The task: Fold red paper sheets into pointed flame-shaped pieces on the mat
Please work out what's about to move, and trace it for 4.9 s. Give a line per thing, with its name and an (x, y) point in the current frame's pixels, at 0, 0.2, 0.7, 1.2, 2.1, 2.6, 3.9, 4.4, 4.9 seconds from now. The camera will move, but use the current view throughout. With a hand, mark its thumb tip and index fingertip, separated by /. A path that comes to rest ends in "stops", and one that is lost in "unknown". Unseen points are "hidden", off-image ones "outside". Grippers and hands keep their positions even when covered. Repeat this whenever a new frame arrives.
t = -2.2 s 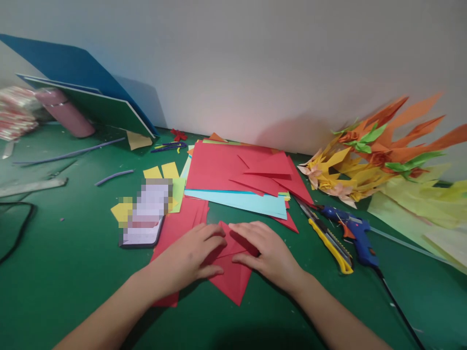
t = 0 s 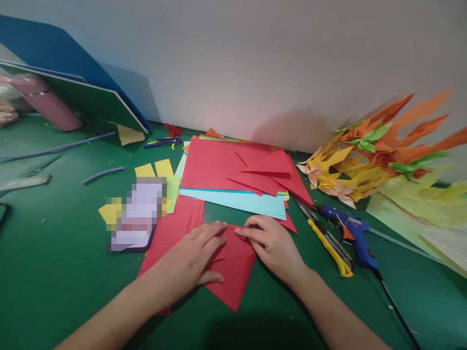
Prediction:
left hand: (222, 278)/(228, 246) (221, 280)/(226, 247) (222, 279)/(226, 245) (222, 280)/(228, 237) (225, 276)/(227, 228) (225, 276)/(227, 230) (226, 278)/(224, 233) stops
right hand: (250, 230)/(233, 232) (250, 229)/(233, 232) (249, 230)/(233, 232) (250, 230)/(234, 231) (247, 232)/(227, 227) (254, 231)/(235, 229) (233, 239)/(228, 234) (240, 237)/(244, 254) (237, 240)/(222, 231)

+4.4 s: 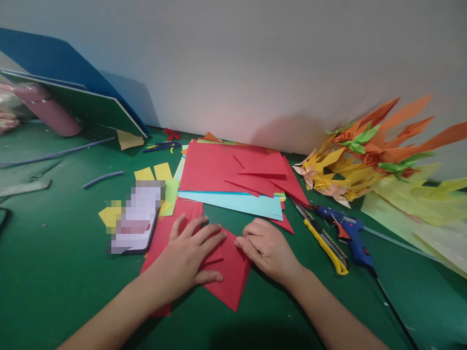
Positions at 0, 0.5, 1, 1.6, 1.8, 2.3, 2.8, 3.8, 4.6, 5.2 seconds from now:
red origami paper being folded: (228, 266) (227, 266) (221, 265) (217, 267) stops
left hand: (224, 277)/(225, 236) (219, 273)/(225, 236) (199, 227)/(196, 226) (197, 226)/(194, 222) (198, 228)/(193, 222) (196, 234)/(200, 235) (198, 238)/(205, 245) (195, 240)/(205, 249) stops
right hand: (237, 237)/(242, 255) (235, 241)/(220, 233) (234, 242)/(217, 227) (225, 257)/(210, 247) (229, 253)/(212, 244) (231, 252)/(213, 243) stops

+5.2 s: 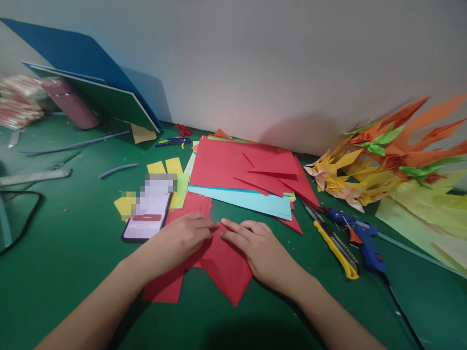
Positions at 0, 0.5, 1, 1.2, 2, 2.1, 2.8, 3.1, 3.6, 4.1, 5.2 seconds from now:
red origami paper being folded: (225, 262) (225, 261) (224, 260) (225, 260) (229, 262) (229, 262) (229, 262) (229, 262) (230, 261) (235, 265) (243, 250)
left hand: (203, 235)/(212, 241) (202, 242)/(212, 242) (204, 230)/(202, 233) (208, 236)/(202, 236) (223, 242)/(218, 250) (222, 242)/(219, 251) (211, 263)/(220, 248) (212, 259)/(213, 248) (212, 262)/(209, 256) (220, 278)/(219, 260) (220, 238)/(226, 240)
right hand: (239, 246)/(220, 237) (241, 244)/(220, 235) (239, 247)/(220, 235) (237, 247)/(220, 235) (238, 244)/(224, 238) (239, 244)/(224, 239) (239, 246)/(216, 233) (241, 244)/(222, 222) (247, 239)/(229, 214) (244, 240)/(233, 214) (265, 235)/(255, 232)

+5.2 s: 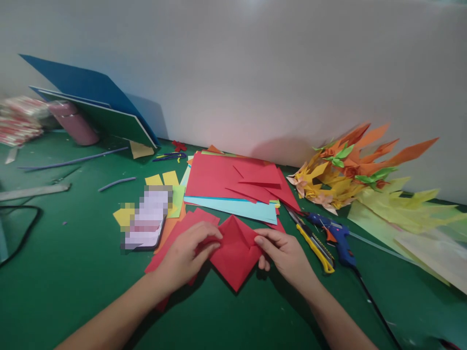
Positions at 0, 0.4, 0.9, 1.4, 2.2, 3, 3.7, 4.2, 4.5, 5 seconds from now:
red origami paper being folded: (236, 252) (236, 251) (238, 258) (234, 263) (237, 259) (237, 257) (234, 240) stops
left hand: (215, 242)/(221, 243) (219, 244)/(216, 248) (208, 254)/(215, 268) (236, 274)/(234, 238) (228, 293)/(231, 268) (233, 275)/(227, 270) (213, 246)/(216, 244) (212, 243)/(215, 255) stops
right hand: (253, 236)/(246, 236) (254, 238)/(248, 236) (267, 257)/(253, 266) (237, 248)/(229, 227) (237, 305)/(229, 244) (249, 283)/(238, 250) (249, 241)/(248, 241) (250, 240)/(244, 238) (252, 243)/(244, 239) (263, 246)/(243, 237)

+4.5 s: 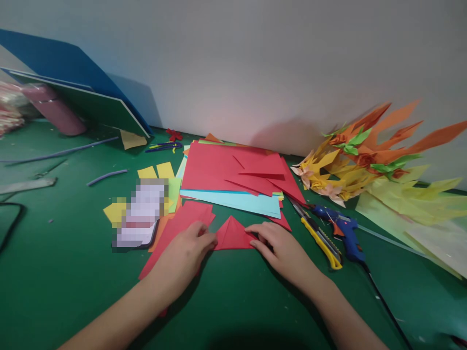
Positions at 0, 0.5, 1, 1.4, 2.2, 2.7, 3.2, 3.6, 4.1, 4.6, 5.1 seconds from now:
left hand: (206, 241)/(214, 251) (207, 241)/(213, 254) (211, 241)/(216, 249) (223, 241)/(223, 252) (221, 233)/(226, 227) (219, 232)/(222, 235) (222, 230)/(222, 236) (218, 234)/(225, 243) (219, 239)/(226, 248) (219, 246)/(226, 250) (215, 252)/(231, 251)
right hand: (252, 238)/(244, 235) (265, 241)/(243, 232) (255, 235)/(247, 235) (242, 239)/(242, 245) (244, 235)/(236, 224) (248, 236)/(242, 234) (244, 232)/(241, 237) (249, 235)/(239, 240) (246, 238)/(238, 244) (242, 239)/(239, 248) (249, 242)/(237, 241)

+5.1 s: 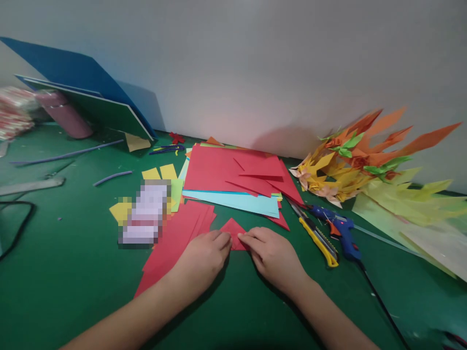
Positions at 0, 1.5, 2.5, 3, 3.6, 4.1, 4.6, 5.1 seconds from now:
red origami paper being folded: (233, 236) (235, 233) (265, 214) (269, 223) stops
red folded paper triangle: (260, 168) (260, 168) (260, 168) (260, 168) (257, 166) (257, 167) (257, 167) (251, 179)
left hand: (216, 250)/(231, 250) (255, 212)/(256, 206) (250, 214)/(250, 211) (252, 216)/(260, 215) (253, 251)/(259, 226) (224, 244)/(226, 217) (222, 237)/(217, 213) (221, 236)/(219, 215)
right hand: (249, 240)/(237, 240) (234, 244)/(229, 233) (259, 216)/(261, 221) (277, 200)/(271, 202) (266, 180)/(259, 167) (259, 180)/(260, 178) (254, 184)/(257, 171) (252, 194)/(249, 196)

